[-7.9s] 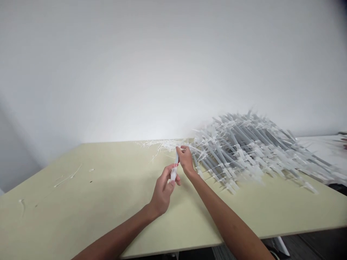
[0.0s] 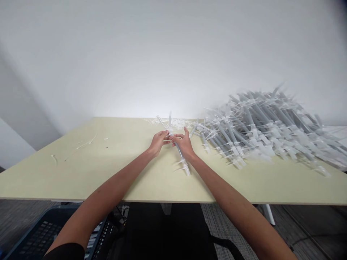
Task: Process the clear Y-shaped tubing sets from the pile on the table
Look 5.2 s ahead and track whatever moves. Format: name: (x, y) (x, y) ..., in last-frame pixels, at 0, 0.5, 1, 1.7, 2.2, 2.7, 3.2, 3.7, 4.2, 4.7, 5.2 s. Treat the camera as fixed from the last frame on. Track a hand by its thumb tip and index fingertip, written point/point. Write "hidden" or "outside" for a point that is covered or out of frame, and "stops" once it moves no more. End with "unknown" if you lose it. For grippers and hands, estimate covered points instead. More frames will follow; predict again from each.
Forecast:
clear Y-shaped tubing set: (177, 147) (178, 146) (178, 144) (177, 144) (178, 145) (176, 143) (177, 143) (176, 140) (158, 131) (154, 130) (155, 130)
left hand: (168, 131)/(170, 135) (170, 133)/(170, 136) (164, 130)/(168, 133) (169, 134)/(169, 136) (169, 134)/(169, 136) (167, 134)/(167, 136) (167, 133)/(168, 136) (178, 140)/(180, 141) (161, 129)/(160, 131) stops
right hand: (172, 136)/(182, 125) (173, 135)/(172, 136) (175, 133)/(173, 135) (173, 133)/(172, 137) (174, 134)/(171, 137) (175, 134)/(174, 134) (177, 133)/(176, 134) (180, 131)/(177, 132) (177, 134)/(175, 134) (179, 134)/(179, 129) (180, 134)/(179, 134)

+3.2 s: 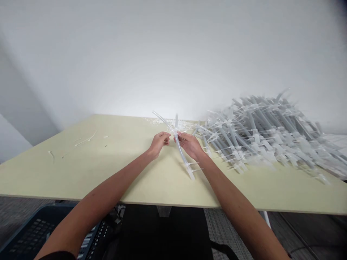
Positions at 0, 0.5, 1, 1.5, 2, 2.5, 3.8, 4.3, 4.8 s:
clear Y-shaped tubing set: (179, 145) (179, 141) (161, 132) (156, 130) (157, 131) (158, 131) (158, 132) (161, 132) (170, 138)
left hand: (170, 134)/(170, 137) (181, 142)/(182, 143) (164, 129)/(162, 132) (161, 130)/(160, 130) (163, 132)/(162, 130) (162, 131)/(162, 131) (163, 131)/(162, 132) (164, 131)/(165, 129) (175, 137)/(176, 133)

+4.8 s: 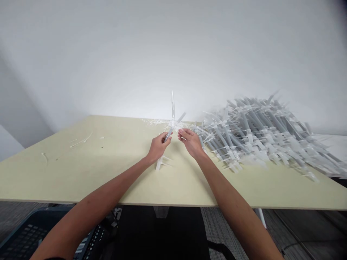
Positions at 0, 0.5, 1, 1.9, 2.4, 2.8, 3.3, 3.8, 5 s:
left hand: (172, 138)/(173, 133) (172, 137)/(171, 137) (171, 137)/(172, 138) (172, 139)/(174, 141) (174, 140)/(173, 138) (174, 139)/(176, 138) (174, 139)/(170, 135) (174, 140)/(173, 136) (173, 138)/(178, 134)

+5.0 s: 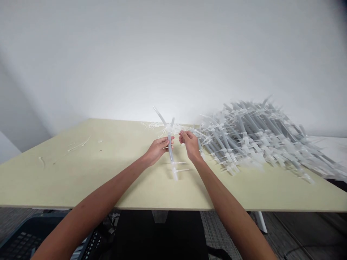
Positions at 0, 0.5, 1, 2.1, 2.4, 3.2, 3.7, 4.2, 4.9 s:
right hand: (183, 132)/(180, 135) (179, 133)/(178, 138) (181, 132)/(178, 136) (181, 132)/(176, 137) (181, 133)/(179, 137) (187, 130)/(178, 136) (176, 135)/(175, 137) (185, 131)/(178, 137) (181, 132)/(177, 136)

